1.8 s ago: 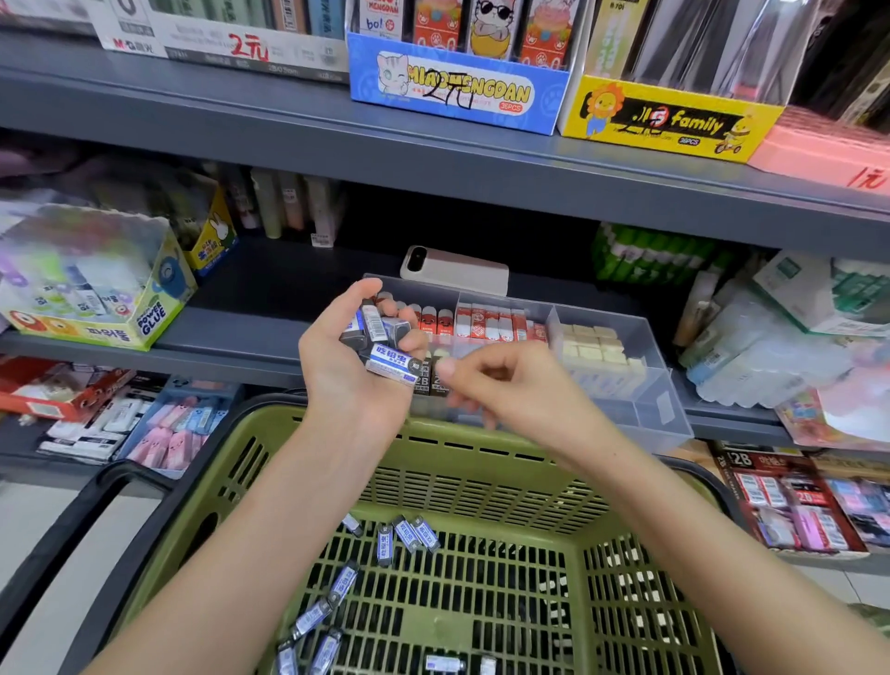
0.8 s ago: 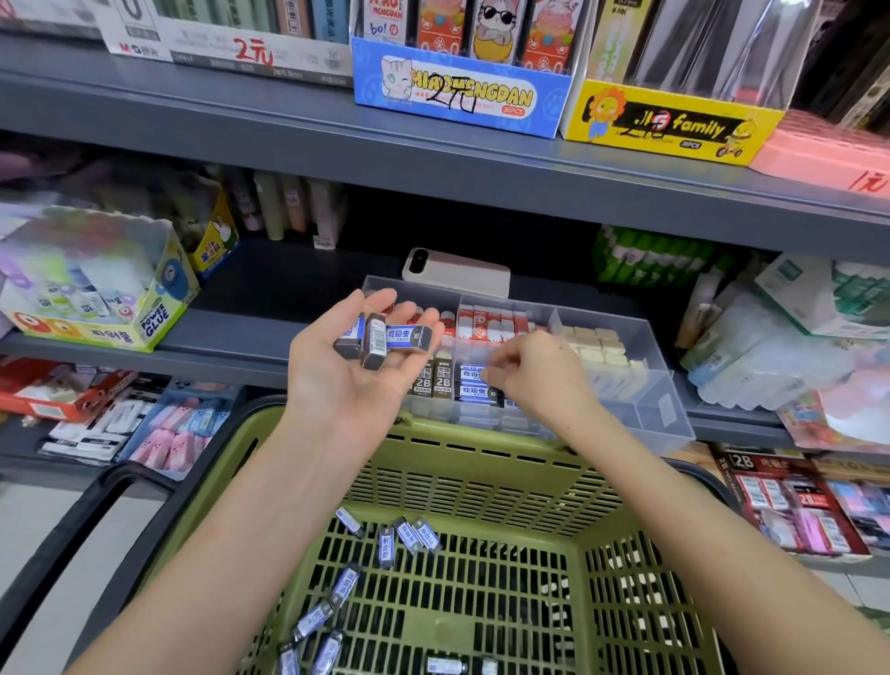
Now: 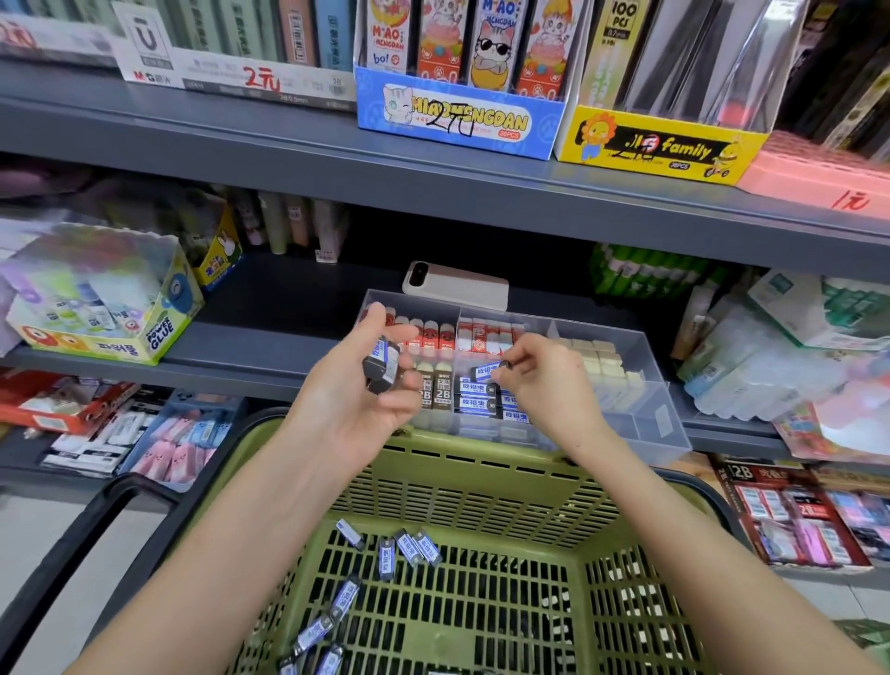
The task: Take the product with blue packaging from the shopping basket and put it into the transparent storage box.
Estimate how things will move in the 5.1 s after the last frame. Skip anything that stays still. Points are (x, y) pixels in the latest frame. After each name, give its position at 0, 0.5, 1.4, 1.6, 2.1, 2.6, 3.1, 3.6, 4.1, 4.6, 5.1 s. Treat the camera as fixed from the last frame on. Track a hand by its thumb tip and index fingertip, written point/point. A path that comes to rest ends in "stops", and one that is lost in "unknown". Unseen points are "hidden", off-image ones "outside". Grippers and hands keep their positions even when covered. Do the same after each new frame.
blue-labelled eraser: (388, 366) (417, 393) (549, 397) (523, 406) hidden hidden hidden hidden hidden hidden hidden
blue-labelled eraser: (375, 359) (401, 369) (423, 407) (419, 395) (460, 398) (542, 371) (543, 408) hidden hidden hidden hidden
bunch of blue-labelled erasers: (387, 560) (387, 560) (387, 560) (387, 560) (387, 560) (387, 560) (387, 560) (387, 560) (387, 560) (348, 581) (376, 563)
pair of blue-labelled erasers: (417, 548) (417, 548) (417, 548) (417, 548) (417, 548) (417, 548) (417, 548) (417, 548) (417, 548) (396, 549) (422, 557)
left hand: (388, 306)/(417, 336) (408, 333)/(447, 371) (441, 349)/(447, 398) (431, 348)/(446, 393) (459, 370)/(486, 382) (539, 388)/(552, 345) (541, 450)/(535, 421) (530, 451)/(531, 416) (373, 542)/(368, 506) (361, 591)/(354, 538) (380, 565)/(392, 552)
right hand: (493, 370)/(502, 367) (504, 370)/(497, 354) (515, 372)/(526, 382) (522, 394)/(504, 380) (508, 414)/(503, 412) (543, 355)/(531, 367) (529, 403)/(544, 388) (541, 376)/(522, 362) (433, 556)/(434, 534) (410, 559)/(414, 524) (416, 573)/(414, 542)

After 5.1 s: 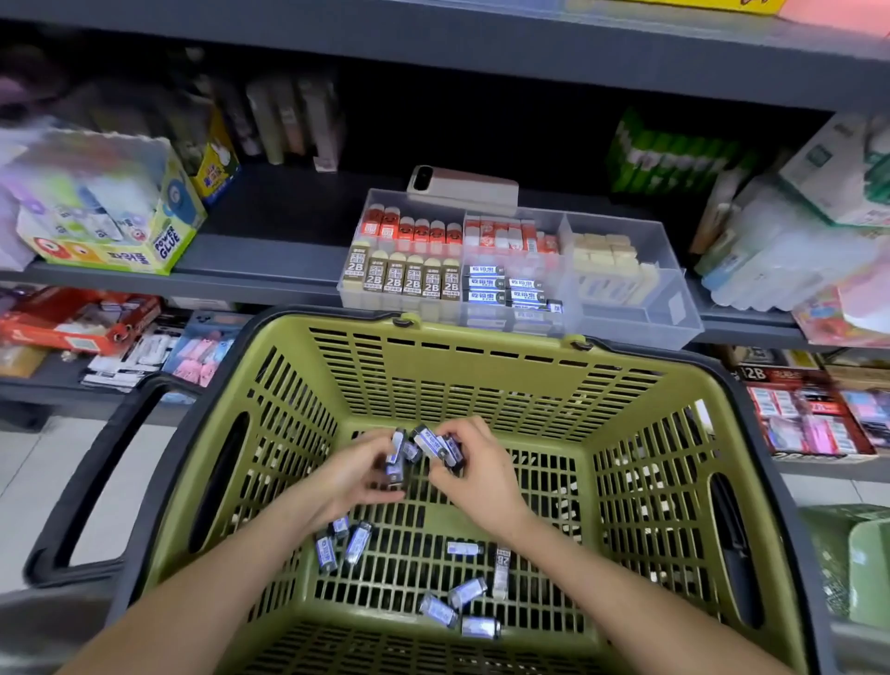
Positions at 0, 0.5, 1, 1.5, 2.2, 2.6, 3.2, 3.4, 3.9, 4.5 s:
bunch of blue-labelled erasers: (396, 457) (405, 480) (390, 491) (391, 497) (360, 462) (351, 474) (403, 474) (417, 446) (413, 361) (416, 331)
blue-labelled eraser: (463, 548) (463, 548) (438, 517) (408, 478) hidden hidden hidden hidden hidden hidden
blue-labelled eraser: (467, 592) (467, 592) (452, 581) (402, 510) hidden hidden hidden hidden hidden hidden
blue-labelled eraser: (438, 610) (438, 610) (438, 610) (438, 610) (438, 610) (424, 587) (463, 405) (479, 373) (551, 264) (526, 294)
blue-labelled eraser: (481, 628) (481, 628) (481, 628) (481, 628) (434, 586) (439, 534) (448, 427) (452, 380) (442, 296) (445, 265)
blue-labelled eraser: hidden hidden hidden hidden hidden hidden hidden hidden (433, 346) (436, 314)
left hand: (400, 457)/(411, 447) (421, 444)/(433, 468) (411, 450)/(424, 471) (421, 455)/(431, 491) (391, 428)/(395, 448) (388, 440)/(389, 460) (458, 439)/(456, 461) (469, 409)/(480, 431) (458, 325)/(480, 346) (464, 291)/(483, 315)
right hand: (433, 460)/(431, 434) (468, 475)/(477, 454) (459, 586)/(442, 560) (408, 502)/(400, 463) (426, 598)/(429, 581) (414, 595)/(417, 579) (442, 411)/(431, 417) (453, 376)/(449, 401) (534, 279)/(550, 277) (519, 289)/(525, 275)

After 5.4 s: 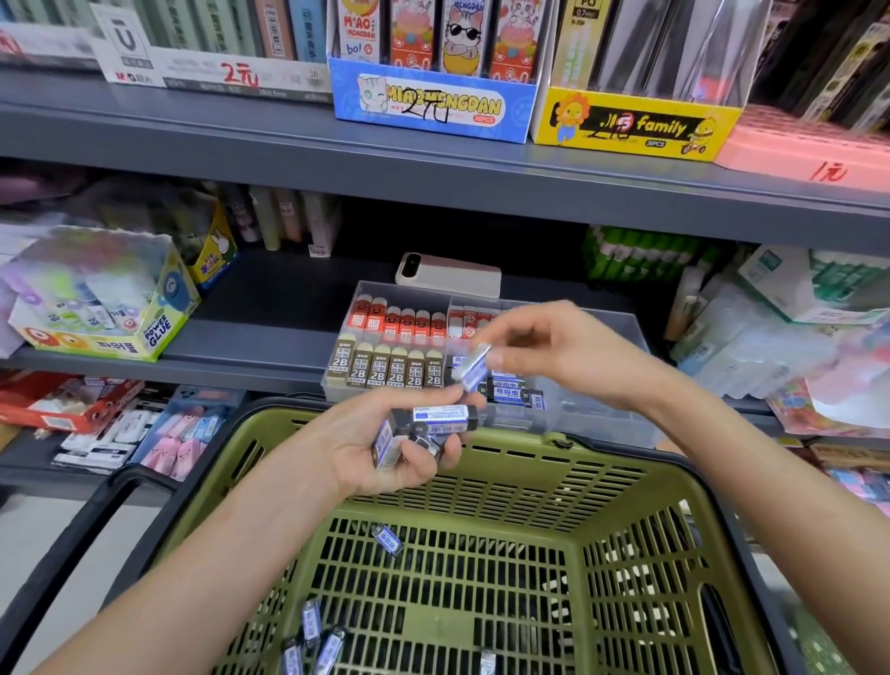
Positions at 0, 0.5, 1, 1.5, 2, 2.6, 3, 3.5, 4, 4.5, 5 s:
bunch of blue-labelled erasers: (420, 430) (412, 427) (413, 425) (415, 414) (402, 415) (403, 416) (401, 419) (389, 412) (401, 405) (419, 415) (394, 395)
blue-labelled eraser: (473, 367) (506, 375) (508, 378) (508, 378) (508, 378) (508, 378) hidden hidden hidden hidden hidden
blue-labelled eraser: (441, 415) (432, 409) (438, 404) (497, 339) (508, 363) (507, 365) hidden hidden hidden hidden hidden
blue-labelled eraser: hidden hidden hidden hidden hidden hidden (466, 391) (471, 352) (462, 362) hidden hidden
blue-labelled eraser: hidden hidden hidden hidden hidden hidden hidden hidden (407, 371) (442, 353) (466, 393)
blue-labelled eraser: hidden hidden hidden hidden hidden hidden hidden (398, 403) (412, 398) (437, 406) (410, 385)
left hand: (466, 401)/(489, 415) (456, 399)/(475, 411) (464, 397)/(475, 409) (466, 383)/(478, 392) (450, 384)/(461, 393) (455, 381)/(466, 392) (443, 371)/(454, 390) (414, 360)/(443, 393) (409, 365)/(452, 379) (439, 361)/(470, 384) (398, 350)/(426, 368)
right hand: (480, 357)/(465, 349) (508, 362)/(519, 363) (453, 403)/(452, 381) (505, 347)/(508, 341) (508, 347)/(508, 344) (510, 362)/(507, 363) (410, 409)/(397, 380) (484, 346)/(475, 334) (465, 361)/(457, 369) (448, 347)/(446, 346) (455, 368)/(450, 374)

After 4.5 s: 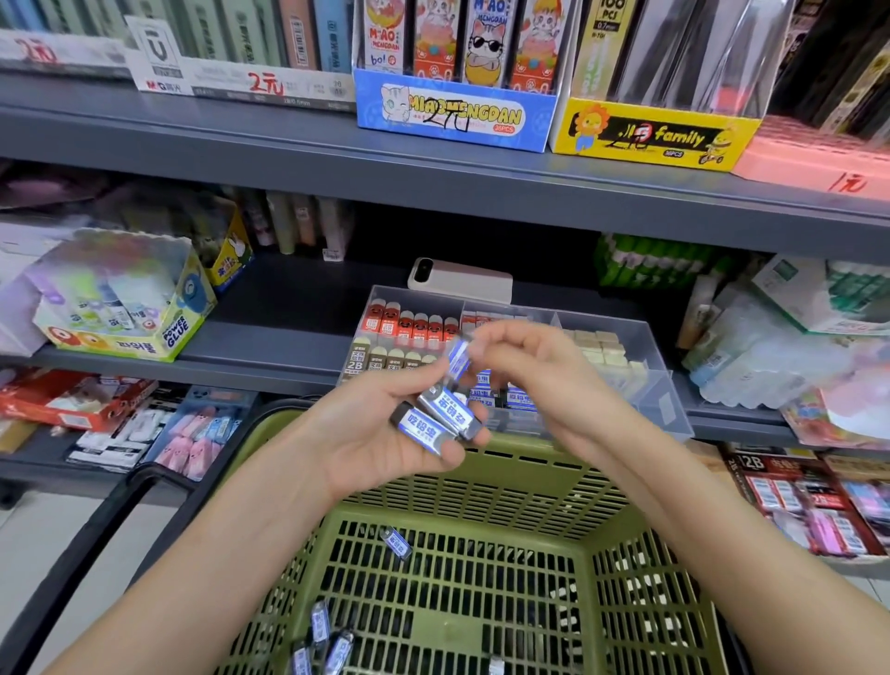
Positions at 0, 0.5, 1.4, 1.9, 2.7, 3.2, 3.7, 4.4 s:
bunch of blue-labelled erasers: (435, 419) (409, 399) (401, 415) (408, 413) (423, 415) (462, 391) (477, 366) (523, 397)
blue-labelled eraser: (458, 358) (478, 399) (479, 400) (479, 400) (479, 400) hidden hidden hidden
blue-labelled eraser: (453, 411) (425, 389) (480, 365) (479, 369) (479, 369) hidden hidden hidden
left hand: (456, 366)/(485, 389) (414, 354)/(441, 373) (420, 394)/(430, 384) (452, 374)/(454, 365) (430, 432)/(439, 382) (461, 376)/(464, 373) (473, 375)/(457, 362) (499, 414)/(495, 371)
right hand: (463, 352)/(462, 352) (468, 373)/(463, 379) (471, 338)/(482, 327) (465, 340)/(480, 366) (502, 349)/(503, 338) (481, 343)/(498, 348) (481, 360)/(472, 358) (528, 395)/(528, 381)

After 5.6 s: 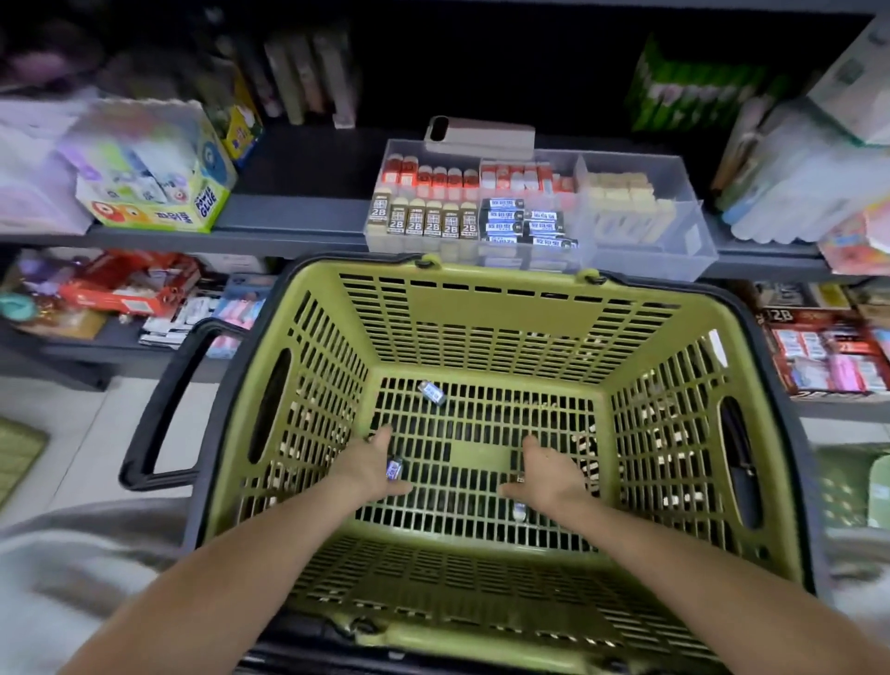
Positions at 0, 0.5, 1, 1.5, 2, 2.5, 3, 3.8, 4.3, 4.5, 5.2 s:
cream 2B eraser in dark sleeve: (520, 507) (461, 418) (448, 417) (491, 365) (482, 323) (434, 185) (400, 210) hidden hidden hidden hidden
blue-labelled eraser: (432, 392) (432, 392) (443, 384) (476, 301) (451, 309) (358, 236) (338, 214) (415, 208) (604, 155) (586, 174) (550, 212)
bunch of blue-labelled erasers: (392, 469) (391, 455) (403, 406) (433, 333) (415, 339) (329, 261) (307, 241) (369, 233) (495, 248) (461, 270) (452, 274)
blue-labelled eraser: hidden hidden hidden hidden hidden hidden hidden hidden (517, 246) (480, 262) (471, 260)
left hand: (409, 482)/(390, 425) (402, 475)/(395, 442) (417, 399)/(406, 387) (449, 324)/(467, 323) (450, 294)/(435, 310) (360, 221)/(346, 238) (340, 198)/(328, 214) (412, 187)/(400, 217) (521, 211)/(508, 244) (479, 252)/(477, 248) (472, 247)/(483, 249)
right hand: (499, 486)/(521, 458) (454, 403)/(460, 394) (439, 388)/(443, 391) (472, 323)/(472, 326) (468, 292)/(472, 288) (421, 185)/(433, 186) (400, 194)/(408, 204) (411, 230)/(412, 216) (619, 135)/(608, 147) (557, 193)/(571, 190) (543, 183)/(557, 206)

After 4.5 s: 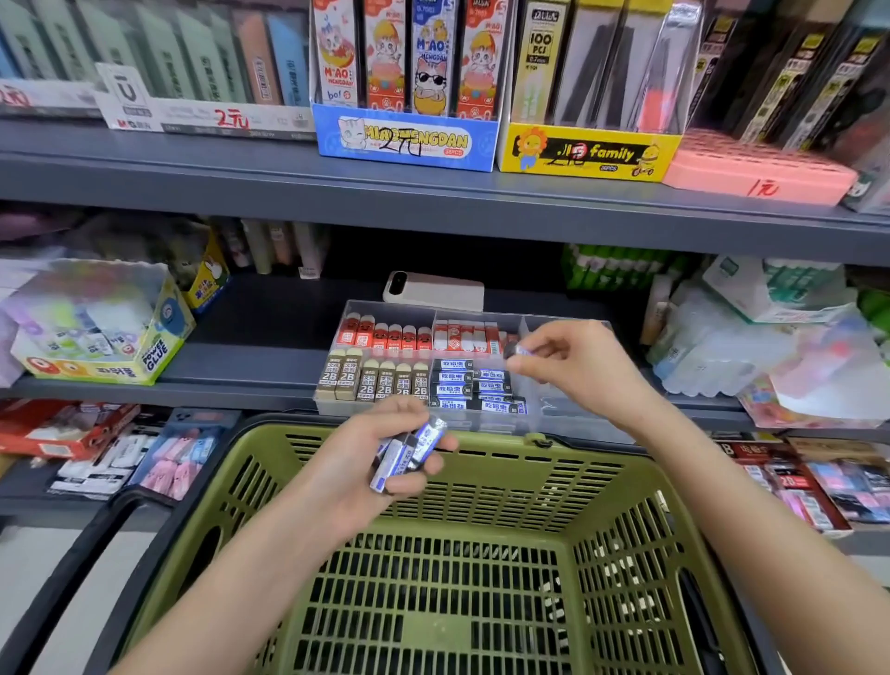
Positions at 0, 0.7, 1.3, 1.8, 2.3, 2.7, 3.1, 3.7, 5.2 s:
blue-labelled eraser: (526, 351) (498, 374) hidden hidden hidden hidden hidden hidden hidden
bunch of blue-labelled erasers: (407, 454) (400, 452) (410, 445) (409, 429) (404, 421) (408, 395) (403, 412) (430, 403) (497, 369)
blue-labelled eraser: (428, 437) (420, 430) (440, 410) (508, 346) (495, 377) (495, 378) (495, 378) (495, 378) hidden
blue-labelled eraser: hidden hidden hidden hidden (415, 427) (425, 402) (515, 348) (494, 364) hidden
left hand: (428, 426)/(425, 422) (422, 416)/(433, 416) (443, 396)/(453, 402) (425, 379)/(444, 404) (429, 417)/(436, 383) (430, 376)/(428, 353) (420, 379)/(428, 375) (431, 407)/(433, 390) (494, 427)/(507, 389)
right hand: (502, 365)/(514, 360) (489, 348)/(504, 365) (455, 392)/(446, 393) (513, 345)/(515, 329) (501, 371)/(501, 366) (416, 416)/(426, 405) (531, 346)/(534, 338) (522, 348)/(511, 359) (520, 365)/(519, 359)

